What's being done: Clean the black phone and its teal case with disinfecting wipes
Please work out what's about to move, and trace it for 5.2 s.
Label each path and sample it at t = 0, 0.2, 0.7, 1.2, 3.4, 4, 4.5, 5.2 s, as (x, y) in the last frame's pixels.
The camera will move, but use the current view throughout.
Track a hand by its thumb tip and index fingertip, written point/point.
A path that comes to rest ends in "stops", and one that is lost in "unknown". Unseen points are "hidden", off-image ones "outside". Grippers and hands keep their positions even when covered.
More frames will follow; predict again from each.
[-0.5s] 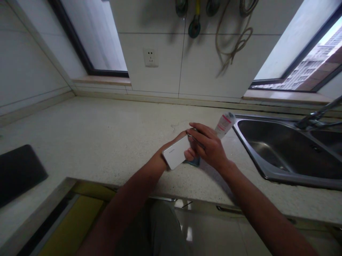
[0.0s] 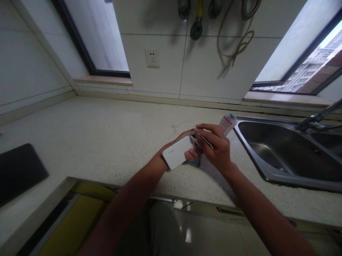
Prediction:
white-backed phone with black screen: (183, 150) (184, 149) (182, 150) (185, 150) (187, 155) (187, 155) (187, 156) (188, 158)
light gray wipe: (194, 141) (204, 134) (205, 140) (204, 140) (204, 144) (203, 144) (202, 146) (206, 150)
right hand: (200, 138)/(193, 132) (212, 127)/(207, 123) (206, 127)/(205, 126) (204, 131)/(197, 132) (196, 137)/(191, 141) (195, 137)/(190, 144) (195, 139)/(190, 144) (198, 142)/(194, 149)

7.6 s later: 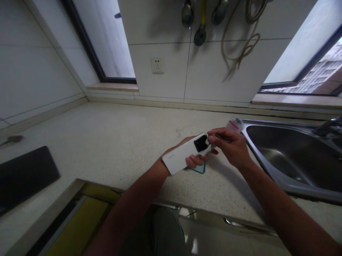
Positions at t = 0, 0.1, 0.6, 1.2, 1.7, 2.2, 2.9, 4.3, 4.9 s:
white-backed phone with black screen: (186, 154) (183, 151) (181, 145) (184, 144) (182, 148) (185, 151) (184, 146) (191, 145) (192, 143)
teal phone case: (199, 166) (199, 166) (199, 166) (199, 166) (199, 166) (201, 156) (200, 155) (191, 166) (193, 164)
light gray wipe: (210, 143) (208, 153) (211, 157) (199, 147) (222, 160) (225, 160) (230, 159) stops
left hand: (203, 139)/(213, 153) (198, 134)/(203, 144) (185, 119)/(200, 131) (180, 120)/(189, 125) (192, 121)/(188, 133) (199, 130)/(193, 139) (188, 132)/(184, 133) (190, 124)/(188, 127) (192, 125)/(190, 127)
right hand: (210, 139)/(208, 135) (209, 140)/(207, 137) (207, 135)/(198, 139) (204, 141)/(206, 132) (217, 149)/(217, 146) (201, 152)/(204, 148) (198, 144)/(200, 139) (193, 148)/(195, 134) (195, 147)/(194, 139)

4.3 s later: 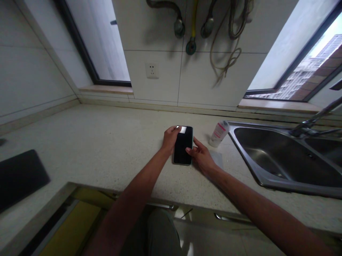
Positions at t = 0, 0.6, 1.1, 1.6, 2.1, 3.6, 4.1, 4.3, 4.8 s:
white-backed phone with black screen: (183, 146) (185, 144) (182, 140) (194, 131) (191, 134) (173, 152) (169, 150) stops
teal phone case: (183, 164) (184, 163) (191, 143) (204, 132) (200, 137) (171, 165) (167, 165) stops
left hand: (183, 127)/(181, 130) (184, 127)/(182, 129) (175, 124)/(174, 128) (194, 145)/(191, 143) (191, 132)/(186, 135) (180, 143)/(169, 137) (151, 145)/(144, 152) (149, 144)/(142, 151) (153, 143)/(150, 149)
right hand: (186, 149)/(188, 135) (187, 147)/(186, 140) (183, 154)/(184, 144) (191, 144)/(194, 138) (190, 145)/(193, 139) (187, 147)/(185, 149) (205, 136)/(210, 150) (196, 143)/(204, 154) (189, 145)/(194, 156)

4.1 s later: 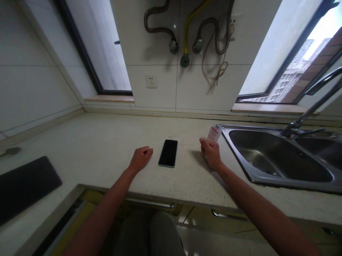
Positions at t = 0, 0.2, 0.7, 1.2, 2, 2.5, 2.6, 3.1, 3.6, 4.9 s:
white-backed phone with black screen: (168, 153) (168, 153) (168, 153) (171, 153) (168, 144) (171, 149) (170, 148) (169, 147) stops
teal phone case: (167, 166) (167, 166) (167, 166) (171, 164) (176, 144) (178, 149) (177, 149) (176, 147) (175, 146) (177, 144)
left hand: (152, 149)/(145, 155) (150, 147)/(144, 154) (153, 147)/(151, 153) (173, 151)/(168, 145) (171, 136)/(169, 137) unknown
right hand: (200, 139)/(205, 151) (192, 146)/(200, 156) (186, 148)/(191, 157) (177, 149)/(178, 144) (177, 157)/(177, 158) (176, 164)/(174, 160) (176, 166)/(174, 161) (173, 164)/(172, 160) (170, 162)/(171, 158) (175, 162)/(173, 154)

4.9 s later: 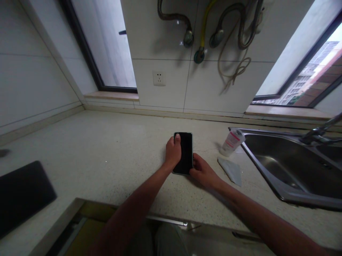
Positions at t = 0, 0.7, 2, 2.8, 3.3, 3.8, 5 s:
white-backed phone with black screen: (183, 153) (190, 146) (189, 147) (186, 146) (185, 147) (185, 146) (187, 153)
teal phone case: (192, 151) (198, 145) (194, 146) (186, 144) (186, 145) (187, 144) (191, 144)
left hand: (178, 134)/(179, 144) (200, 154)/(182, 135) (198, 163)/(178, 135) unknown
right hand: (189, 172)/(186, 162) (194, 160)/(192, 150) (196, 170)/(187, 148) (191, 167)/(187, 148) (191, 165)/(185, 150) (192, 163)/(186, 148) (202, 154)/(195, 147)

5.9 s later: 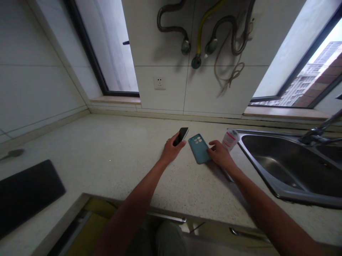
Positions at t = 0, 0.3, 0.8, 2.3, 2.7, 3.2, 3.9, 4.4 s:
white-backed phone with black screen: (180, 138) (175, 146) (172, 148) (168, 152) stops
teal phone case: (199, 149) (197, 154) (194, 155) (195, 161) stops
clear bottle with pink label: (230, 140) (230, 140) (230, 140) (225, 140) (202, 147) stops
left hand: (185, 142)/(180, 134) (183, 151)/(177, 142) (179, 152)/(170, 143) (191, 152)/(194, 150) (198, 152)/(192, 147) (193, 146)/(189, 142) (193, 147)/(193, 148) (190, 149)/(192, 146)
right hand: (208, 150)/(207, 145) (207, 157)/(205, 155) (202, 162)/(198, 153) (223, 136)/(223, 138) (203, 147)/(201, 142) (209, 143)/(204, 143) (210, 142)/(208, 145) (211, 142)/(208, 144)

